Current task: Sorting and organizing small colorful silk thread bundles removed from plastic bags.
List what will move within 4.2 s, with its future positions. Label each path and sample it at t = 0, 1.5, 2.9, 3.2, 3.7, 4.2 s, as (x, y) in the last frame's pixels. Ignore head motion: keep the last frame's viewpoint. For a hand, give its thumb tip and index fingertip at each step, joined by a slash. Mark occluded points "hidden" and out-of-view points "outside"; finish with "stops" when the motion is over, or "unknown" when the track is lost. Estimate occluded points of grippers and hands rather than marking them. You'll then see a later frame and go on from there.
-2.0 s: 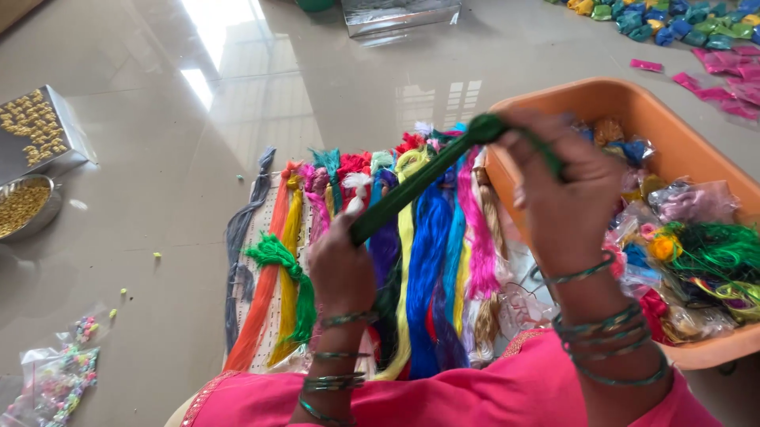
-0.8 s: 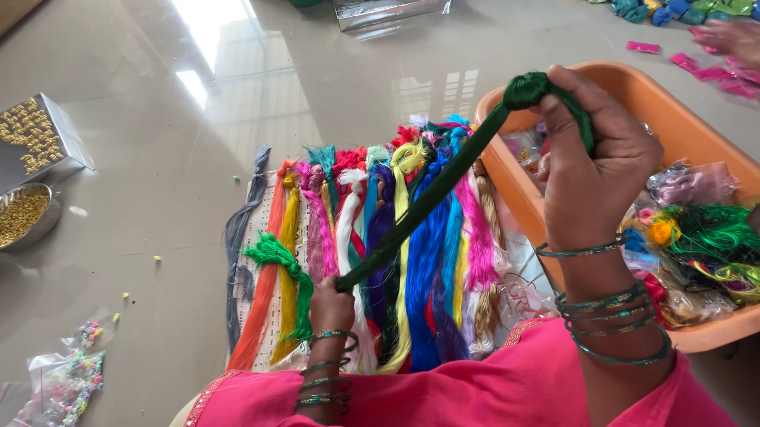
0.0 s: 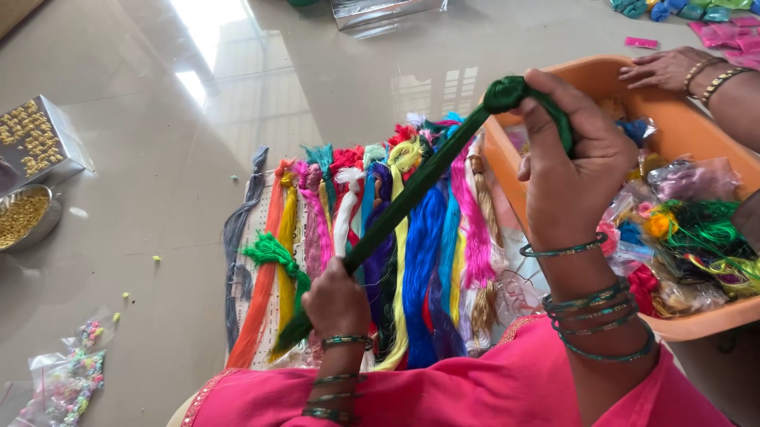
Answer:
dark green silk thread bundle: (404, 204) (418, 218) (427, 216) (384, 232) (406, 215) (385, 225)
left hand: (351, 267)/(347, 263) (343, 294)/(321, 275) (352, 292)/(318, 251) (408, 230)/(396, 205) (345, 290)/(342, 288) (418, 231)/(375, 182)
right hand: (527, 101)/(532, 77) (497, 129)/(498, 106) (473, 139)/(468, 116) (401, 210)/(379, 188) (497, 127)/(498, 105) (411, 207)/(394, 185)

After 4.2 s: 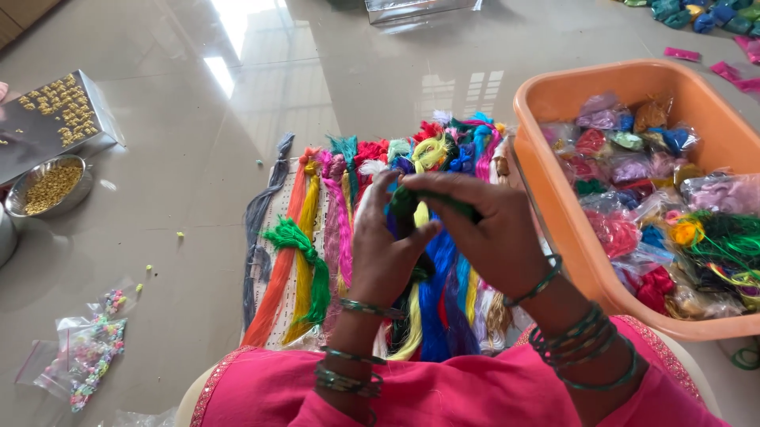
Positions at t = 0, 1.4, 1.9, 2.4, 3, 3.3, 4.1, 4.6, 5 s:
dark green silk thread bundle: (406, 216) (397, 220) (409, 217) (334, 263) (270, 258) (281, 242) (258, 230) stops
left hand: (438, 224)/(397, 174) (413, 233)/(428, 239) (396, 291)/(395, 307) (352, 314)/(351, 313) (330, 309)/(322, 302) (341, 300)/(328, 289) (377, 277)/(357, 252) (383, 284)/(364, 260) (388, 287)/(368, 261)
right hand: (434, 198)/(419, 176) (435, 181)/(423, 161) (512, 131)/(510, 115) (493, 170)/(487, 168) (452, 197)/(451, 188) (503, 189)/(502, 178) (632, 212)/(642, 219) (644, 225)/(649, 213) (644, 221)/(653, 220)

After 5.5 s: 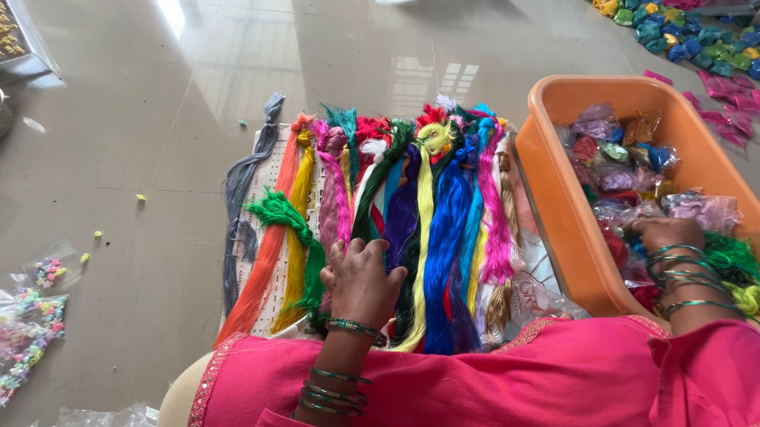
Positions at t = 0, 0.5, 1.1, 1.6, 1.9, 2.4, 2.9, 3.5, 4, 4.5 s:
small clear zip bag: (629, 221) (652, 211) (678, 163) (412, 215) (412, 225) (410, 237) (398, 248) (438, 263) (424, 264) (417, 257)
mustard yellow silk thread bundle: hidden (646, 222) (661, 171) (407, 227) (400, 234) (397, 240) (388, 249) (436, 271) hidden hidden
left hand: (404, 272)/(384, 244) (405, 275)/(384, 247) (408, 257)/(392, 237) (379, 224)/(391, 214) (368, 221)/(385, 212) (362, 224)/(375, 218) (351, 228)/(368, 224) (417, 252)/(414, 247) (416, 254)/(421, 256) (417, 252)/(422, 254)
right hand: (634, 225)/(640, 226) (654, 206)/(658, 205) (697, 163)/(686, 164) (489, 189)/(473, 175) (451, 213)/(453, 186) (460, 224)/(447, 215) (451, 226)/(435, 228) (439, 233)/(439, 223) (430, 240)/(425, 233) (433, 239)/(428, 226)

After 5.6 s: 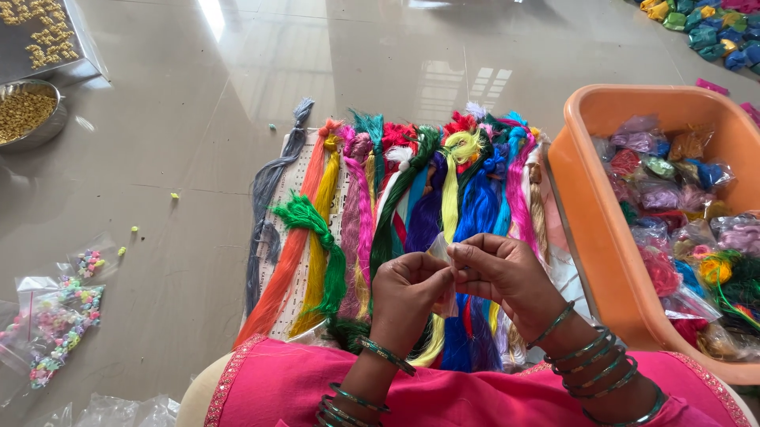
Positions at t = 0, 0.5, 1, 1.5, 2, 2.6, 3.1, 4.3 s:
left hand: (449, 267)/(453, 272) (452, 270)/(453, 273) (453, 273)/(452, 277) (454, 274)/(451, 277) (454, 273)/(452, 277) (434, 261)/(438, 265) (427, 257)/(435, 265) (447, 271)/(453, 277)
right hand: (466, 246)/(457, 252) (464, 245)/(457, 254) (464, 248)/(457, 256) (463, 248)/(457, 256) (460, 249)/(456, 257) (461, 249)/(453, 252) (457, 262)/(449, 252) (455, 280)/(439, 271)

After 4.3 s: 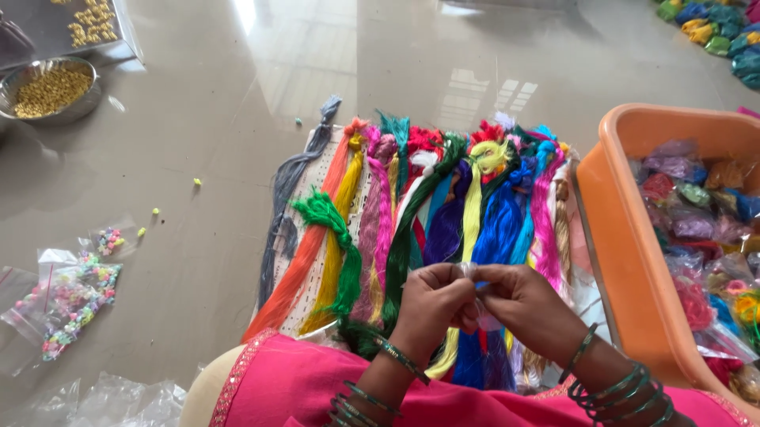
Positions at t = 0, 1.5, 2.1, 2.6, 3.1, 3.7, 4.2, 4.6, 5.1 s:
small clear zip bag: (475, 291) (454, 250) (317, 240) (162, 414) (202, 344) stops
mustard yellow silk thread bundle: hidden (520, 225) (569, 248) (523, 265) (500, 279) (504, 299) (481, 286) (463, 288) (445, 322)
left hand: (468, 282)/(474, 288) (399, 236)/(423, 234) (265, 232)/(278, 233) (183, 402)/(177, 390) unknown
right hand: (475, 291)/(459, 281) (558, 228)/(548, 221) (594, 216)/(563, 211) (527, 244)/(511, 237) (506, 267)/(496, 243) (525, 273)/(506, 269) (516, 254)/(475, 248) (535, 246)/(508, 222) (457, 308)/(435, 289)

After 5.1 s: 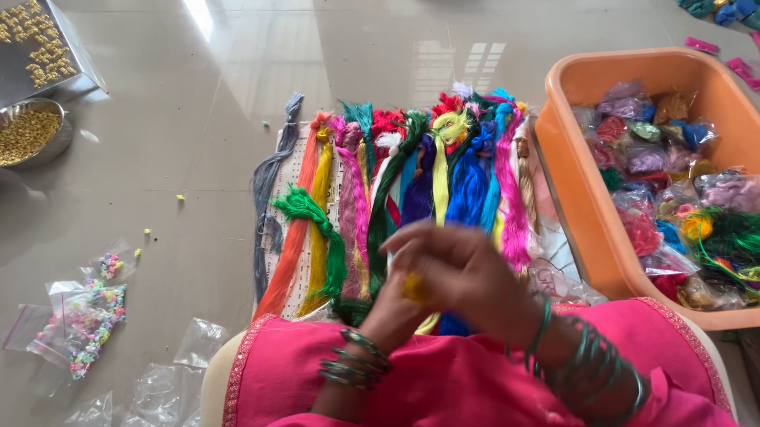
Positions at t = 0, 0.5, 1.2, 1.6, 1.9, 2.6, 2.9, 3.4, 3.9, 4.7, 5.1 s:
mustard yellow silk thread bundle: (414, 286) (401, 267) (411, 244) (466, 218) (434, 234) (465, 208) (436, 228) (427, 243) (428, 261) (419, 255) (425, 239)
left hand: (440, 293)/(430, 254) (364, 241)/(394, 243) (333, 249)/(349, 243) (357, 260)/(340, 245) (440, 277)/(410, 225) (408, 290)/(375, 240) (443, 264)/(425, 234) (388, 271)/(388, 264) (388, 265)/(394, 261) (354, 235)/(399, 258) (360, 246)/(385, 256)
right hand: (412, 268)/(392, 255) (478, 237)/(462, 214) (478, 222)/(463, 206) (469, 216)/(451, 194) (471, 230)/(449, 198) (497, 190)/(476, 165) (472, 206)/(427, 209) (490, 218)/(465, 206) (488, 269)/(459, 275) (433, 261)/(416, 243) (454, 223)/(441, 220)

